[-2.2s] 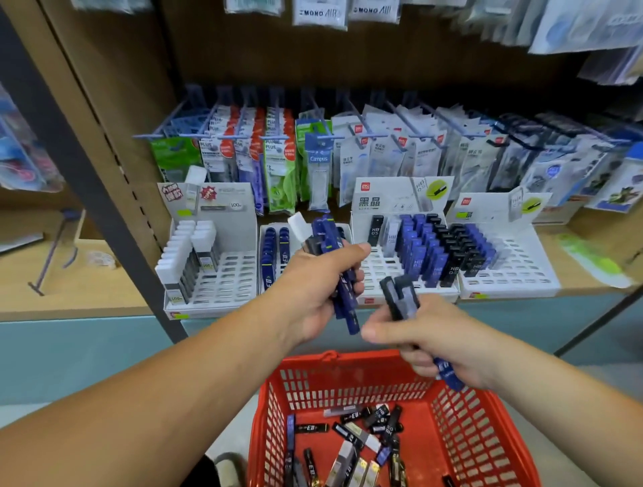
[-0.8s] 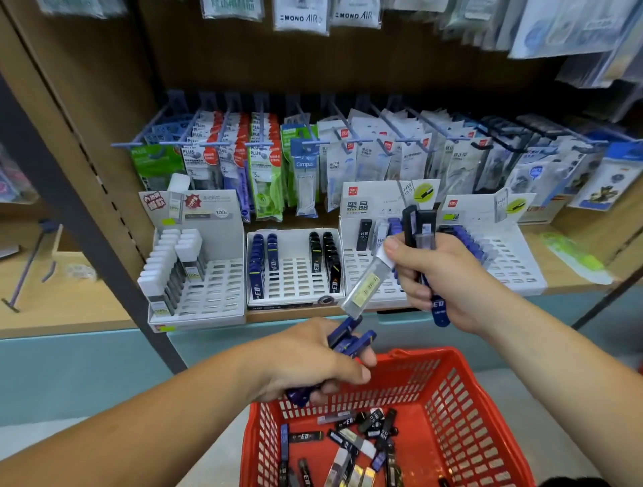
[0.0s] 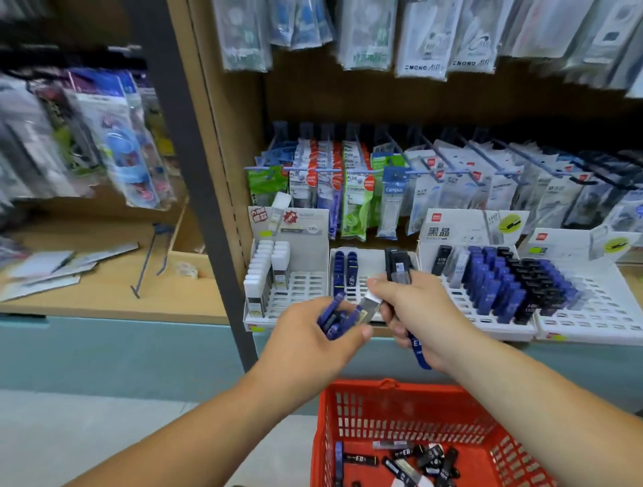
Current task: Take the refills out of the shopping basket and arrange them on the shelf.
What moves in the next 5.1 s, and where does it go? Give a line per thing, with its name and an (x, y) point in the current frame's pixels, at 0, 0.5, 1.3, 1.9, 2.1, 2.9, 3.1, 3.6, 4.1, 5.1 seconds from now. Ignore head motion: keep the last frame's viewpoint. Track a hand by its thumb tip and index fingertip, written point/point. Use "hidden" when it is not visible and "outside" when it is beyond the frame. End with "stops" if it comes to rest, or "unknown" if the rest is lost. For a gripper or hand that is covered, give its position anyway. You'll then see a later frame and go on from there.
bunch of blue and black refill cases: (335, 321) (256, 296) (244, 305) (235, 301) (232, 296) (283, 275) (288, 270) (338, 284) (349, 272) (385, 292)
white-capped clear refill case: (364, 312) (298, 287) (281, 272) (278, 279) (276, 279) (277, 277) stops
black refill case: (401, 268) (332, 241) (298, 236) (284, 248) (288, 247) (327, 291) (358, 266) (393, 260) (383, 286) (422, 281)
translucent pale refill case: hidden hidden hidden hidden hidden hidden hidden hidden (394, 300) (441, 282)
blue refill case: (417, 348) (363, 303) hidden hidden hidden (375, 340) (392, 323) (413, 323) (422, 333) (494, 334)
left hand: (368, 323)/(359, 325) (287, 295)/(286, 302) (270, 320)/(263, 311) (265, 303)/(259, 301) (261, 299)/(257, 296) (310, 276)/(309, 277) (314, 273)/(316, 269) (374, 301)/(361, 302) (383, 283)/(373, 280) (427, 306)/(406, 307)
right hand: (372, 282)/(371, 288) (305, 261)/(318, 270) (280, 254)/(281, 238) (272, 263)/(272, 246) (274, 261)/(270, 243) (304, 320)/(316, 323) (334, 288)/(335, 301) (364, 267)/(364, 287) (399, 247)/(371, 307) (447, 270)/(439, 267)

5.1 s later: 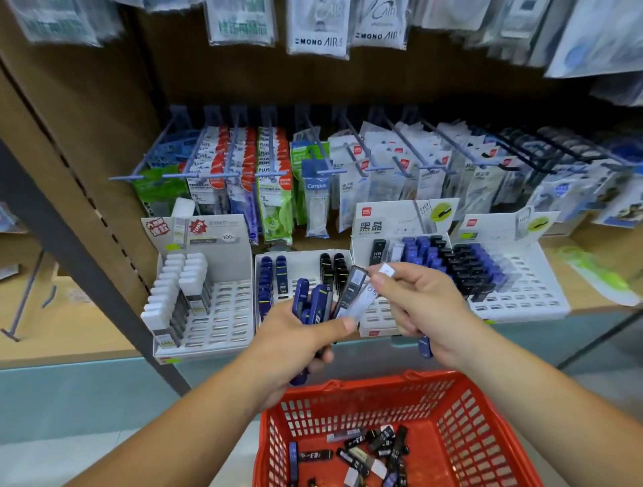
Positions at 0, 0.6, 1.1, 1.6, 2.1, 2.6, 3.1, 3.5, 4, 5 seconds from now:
bunch of blue and black refill cases: (309, 309) (318, 303) (318, 305) (316, 299) (311, 302) (314, 305) (308, 302) (305, 305) (311, 309) (265, 295)
black refill case: (350, 292) (356, 286) (356, 287) (360, 284) (364, 278) (385, 252) (379, 258) (379, 259) (377, 258) (373, 256)
translucent pale refill case: (368, 295) (408, 268) (397, 270) stops
blue refill case: (424, 343) hidden hidden hidden (426, 304) hidden hidden hidden (404, 312) (323, 311)
left hand: (354, 322)/(335, 322) (351, 316)/(346, 310) (354, 317)/(347, 306) (354, 310)/(349, 299) (347, 294)/(349, 291) (349, 303)/(343, 309) (349, 304)/(333, 311) (345, 309)/(332, 305) (353, 311)/(346, 306) (301, 300)/(293, 294)
right hand: (375, 278)/(369, 273) (413, 261)/(410, 251) (399, 264)/(396, 256) (381, 260)/(370, 245) (378, 259)/(379, 249) (387, 249)/(391, 239) (378, 254)/(378, 248) (381, 250)/(376, 245) (337, 278)/(337, 283) (324, 312)/(328, 306)

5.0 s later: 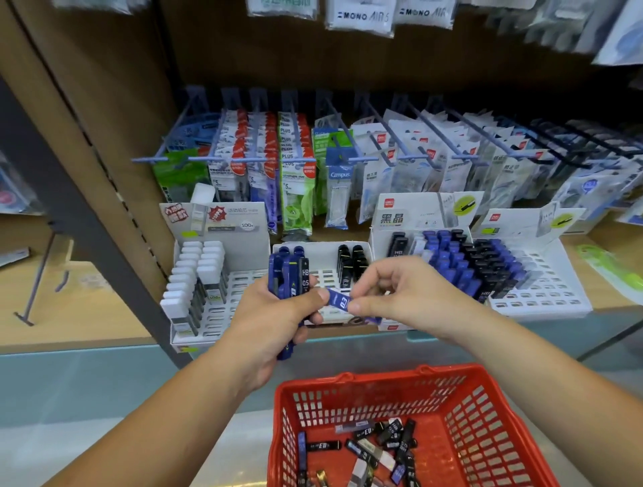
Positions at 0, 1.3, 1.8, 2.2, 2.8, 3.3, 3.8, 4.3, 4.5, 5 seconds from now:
bunch of blue and black refill cases: (287, 286) (260, 303) (261, 309) (251, 308) (255, 308) (257, 308) (263, 311) (249, 300) (258, 296) (253, 291)
blue refill case: (348, 304) (304, 263) (309, 275) (308, 275) (304, 274) (296, 268) hidden hidden hidden hidden
blue refill case: hidden hidden hidden hidden hidden hidden (274, 297) (317, 277) (304, 292) (289, 262)
blue refill case: hidden hidden hidden hidden hidden hidden hidden (304, 271) (295, 284) (272, 261)
left hand: (326, 292)/(315, 285) (294, 304)/(292, 300) (293, 313)/(289, 311) (286, 315)/(281, 311) (289, 319)/(284, 314) (291, 317)/(289, 312) (306, 328)/(298, 308) (278, 311)/(275, 311) (294, 293)/(289, 296) (286, 274)/(289, 283)
right hand: (349, 305)/(354, 299) (325, 261)/(311, 259) (316, 270)/(319, 262) (327, 262)/(309, 262) (319, 266)/(305, 259) (297, 258)/(291, 261) (274, 284)/(273, 282) (322, 248)/(319, 257) (306, 264)/(305, 271) (289, 273)/(280, 252)

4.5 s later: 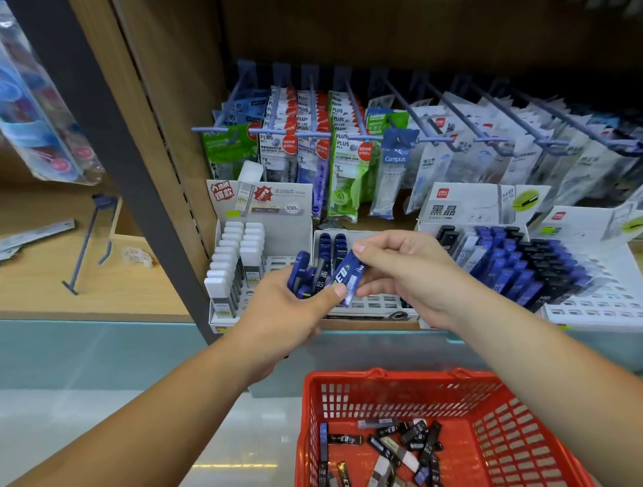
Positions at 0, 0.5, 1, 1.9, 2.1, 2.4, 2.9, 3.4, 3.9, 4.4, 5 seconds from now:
bunch of blue and black refill cases: (303, 281) (298, 276) (286, 279) (294, 286) (301, 288) (295, 292) (303, 296) (317, 300) (320, 305) (339, 325) (305, 289)
blue refill case: (353, 281) (339, 248) (348, 262) (340, 270) (340, 270) (340, 270) hidden hidden hidden hidden hidden
blue refill case: (344, 271) (321, 246) (314, 258) (326, 271) (335, 271) (349, 273) (340, 273) stops
left hand: (341, 281)/(335, 284) (334, 260)/(335, 271) (313, 280)/(312, 286) (320, 295)/(316, 298) (328, 298)/(325, 297) (322, 307)/(320, 314) (335, 298)/(326, 308) (347, 325)/(333, 328) (347, 334)/(330, 332) (359, 362)/(348, 354) (323, 284)/(331, 296)
right hand: (355, 251)/(353, 259) (338, 260)/(329, 237) (360, 257)/(356, 247) (348, 255)/(345, 261) (341, 265)/(343, 251) (358, 269)/(361, 262) (346, 276)/(341, 264) (358, 277)/(341, 263) (338, 277)/(330, 266) (360, 291)/(355, 288) (370, 285)/(365, 284)

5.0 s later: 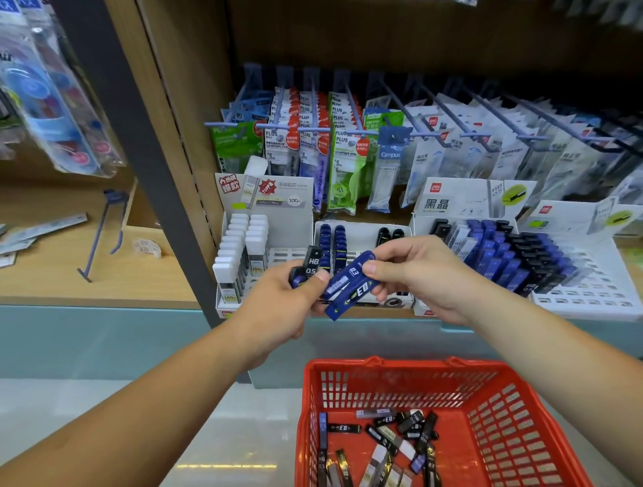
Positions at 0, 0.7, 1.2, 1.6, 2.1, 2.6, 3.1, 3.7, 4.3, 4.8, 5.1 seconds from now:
bunch of blue and black refill cases: (306, 273) (276, 273) (293, 278) (293, 274) (286, 283) (282, 280) (284, 280) (273, 252) (307, 241) (334, 251) (339, 254)
blue refill case: hidden (298, 260) (329, 269) (334, 266) (346, 274) (341, 275) (341, 272) (340, 271) (340, 275) stops
blue refill case: hidden hidden hidden hidden hidden (288, 298) (297, 297) (310, 287) (343, 276) (437, 313) (435, 304)
blue refill case: (352, 295) (367, 271) (391, 281) (394, 272) (377, 254) (364, 259) (368, 257) (367, 262) (385, 274) (405, 288) (418, 297)
left hand: (323, 269)/(330, 280) (300, 272)/(299, 279) (317, 283)/(321, 281) (322, 275)/(343, 283) (312, 270)/(326, 280) (293, 239)/(303, 274) (297, 238)/(304, 271) (310, 245)/(285, 268) (328, 242)/(327, 256) (339, 256)/(341, 257) (342, 258)/(347, 247)
right hand: (367, 271)/(363, 270) (371, 251)/(365, 254) (366, 254)/(358, 249) (353, 256)/(340, 249) (344, 258)/(352, 257) (337, 267)/(341, 265) (340, 262)/(346, 260) (342, 267)/(343, 261) (351, 276)/(352, 285) (391, 239)/(395, 281) (399, 281)/(408, 283)

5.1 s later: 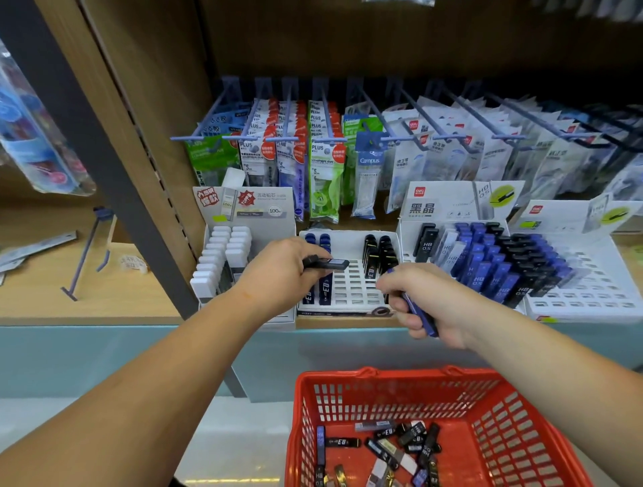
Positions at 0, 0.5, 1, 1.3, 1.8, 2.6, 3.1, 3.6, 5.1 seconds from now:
bunch of blue and black refill cases: (321, 263) (326, 270) (322, 258) (332, 246) (298, 200) (339, 227) (342, 232) (342, 226) (344, 240)
blue refill case: (419, 312) (395, 281) (378, 274) (368, 284) (332, 235) (342, 247) (338, 250) (341, 250) (340, 258)
blue refill case: (401, 306) (424, 321) (423, 320) (424, 322) (411, 292) (395, 256) (388, 256) (379, 252) hidden
left hand: (325, 267)/(330, 256) (322, 273)/(336, 260) (332, 261)/(330, 270) (359, 254)/(354, 273) (312, 207)/(308, 216) (331, 231)/(335, 230) (336, 234)/(335, 235) (345, 228)/(343, 236) (333, 242)/(342, 242)
right hand: (382, 289)/(391, 291) (372, 285)/(371, 281) (368, 283)/(357, 271) (361, 296)/(358, 286) (367, 233)/(364, 249) (392, 258)/(383, 251) (395, 262)/(408, 249) (395, 248)/(394, 239) (379, 260)/(382, 244)

